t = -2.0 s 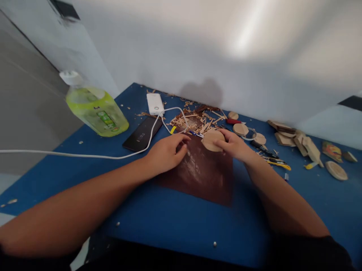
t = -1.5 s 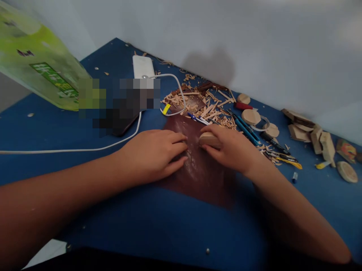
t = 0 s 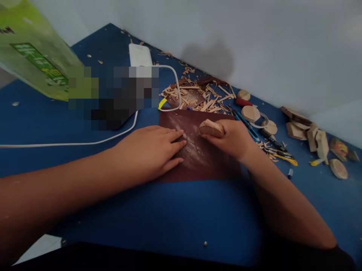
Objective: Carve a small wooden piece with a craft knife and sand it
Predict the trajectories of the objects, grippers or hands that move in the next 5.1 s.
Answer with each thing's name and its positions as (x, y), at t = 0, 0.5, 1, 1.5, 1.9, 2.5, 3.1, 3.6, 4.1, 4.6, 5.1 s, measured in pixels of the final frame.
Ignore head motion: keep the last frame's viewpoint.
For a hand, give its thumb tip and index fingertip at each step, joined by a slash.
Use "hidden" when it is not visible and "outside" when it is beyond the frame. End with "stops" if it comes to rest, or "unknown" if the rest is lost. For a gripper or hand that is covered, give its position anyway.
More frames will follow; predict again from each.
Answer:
small oval wooden piece: (212, 129) (215, 125) (219, 135) (222, 145) (223, 146) (220, 148) (204, 159) (218, 146) (225, 140) (204, 159) (220, 144)
dark red sandpaper sheet: (197, 146) (197, 147) (201, 158) (191, 155) stops
left hand: (182, 159)/(188, 144) (181, 162)/(186, 145) (182, 192)/(189, 168) outside/(195, 205) (180, 233)/(196, 207) (179, 230)/(195, 208) (179, 231)/(196, 208) (178, 231)/(196, 206) (177, 232)/(196, 207) stops

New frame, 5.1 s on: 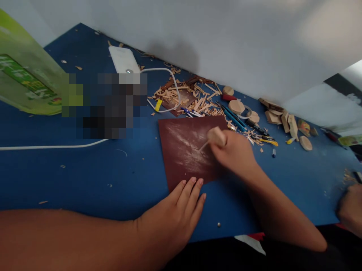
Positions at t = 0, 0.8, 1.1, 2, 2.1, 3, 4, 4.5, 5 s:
small oval wooden piece: (217, 137) (217, 136) (224, 129) (211, 138) (202, 151) (202, 153) (211, 138) (203, 150) (220, 129)
right hand: (210, 144)/(218, 148) (210, 144)/(216, 146) (215, 135)/(225, 127) (212, 143)/(211, 132) (208, 147)/(206, 136) (208, 146)/(207, 136) (208, 147)/(209, 135) (209, 148)/(208, 137) (213, 145)/(215, 133)

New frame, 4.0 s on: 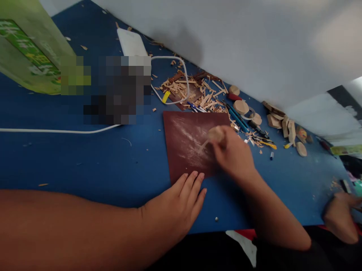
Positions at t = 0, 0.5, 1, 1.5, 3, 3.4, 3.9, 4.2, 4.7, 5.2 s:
small oval wooden piece: (215, 135) (207, 147) (225, 127) (211, 141) (212, 138) (213, 137) (213, 138) (217, 134) (211, 140) (207, 145)
left hand: (193, 215)/(206, 190) (194, 214)/(205, 190) (193, 213)/(205, 190) (193, 214)/(205, 189) (193, 216)/(206, 190) (194, 215)/(206, 189) (192, 218)/(206, 189) (189, 224)/(206, 190) (187, 225)/(206, 190) (186, 227)/(207, 190)

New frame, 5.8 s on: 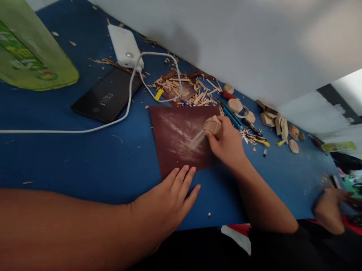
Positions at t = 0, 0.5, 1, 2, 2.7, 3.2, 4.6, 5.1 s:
small oval wooden piece: (212, 126) (211, 126) (205, 129) (213, 130) (213, 130) (213, 131) (214, 138) (216, 139)
left hand: (179, 226)/(199, 188) (184, 210)/(198, 187) (186, 209)/(199, 187) (187, 212)/(199, 187) (187, 216)/(199, 188) (189, 212)/(199, 188) stops
right hand: (203, 142)/(204, 129) (203, 141)/(204, 128) (201, 142)/(201, 128) (207, 136)/(215, 121) (214, 130)/(219, 117) (208, 134)/(221, 117) (222, 147)/(210, 123) unknown

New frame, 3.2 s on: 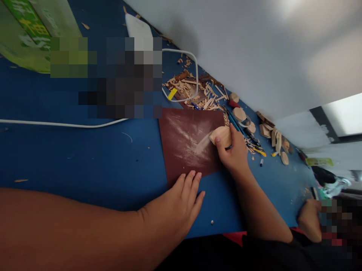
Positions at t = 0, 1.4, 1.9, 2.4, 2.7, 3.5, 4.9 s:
small oval wooden piece: (221, 137) (226, 145) (227, 146) (228, 147) (224, 137) (219, 140) (223, 137)
right hand: (216, 140)/(229, 123) (235, 155)/(222, 129) unknown

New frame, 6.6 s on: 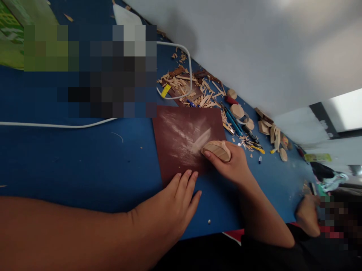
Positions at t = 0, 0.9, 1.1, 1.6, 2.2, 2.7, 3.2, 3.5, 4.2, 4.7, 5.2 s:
small oval wooden piece: (216, 151) (209, 156) (214, 149) (216, 146) (211, 155) (212, 153) (219, 139) (214, 145) (224, 139) (214, 149) (202, 167)
left hand: (189, 220)/(200, 193) (186, 228)/(201, 193) (187, 222)/(200, 193) (186, 230)/(201, 193) (186, 226)/(201, 193) (187, 227)/(200, 193) (180, 235)/(201, 194) (178, 238)/(201, 193) (179, 236)/(201, 193) (174, 240)/(201, 193) (173, 241)/(200, 193)
right hand: (205, 156)/(206, 154) (202, 156)/(206, 158) (205, 151)/(210, 155) (205, 150)/(210, 153) (203, 154)/(205, 155) (204, 153)/(207, 154) (207, 146)/(210, 146) (205, 148)/(209, 151) (211, 147)/(216, 152) (205, 152)/(209, 155) (203, 158)/(206, 162)

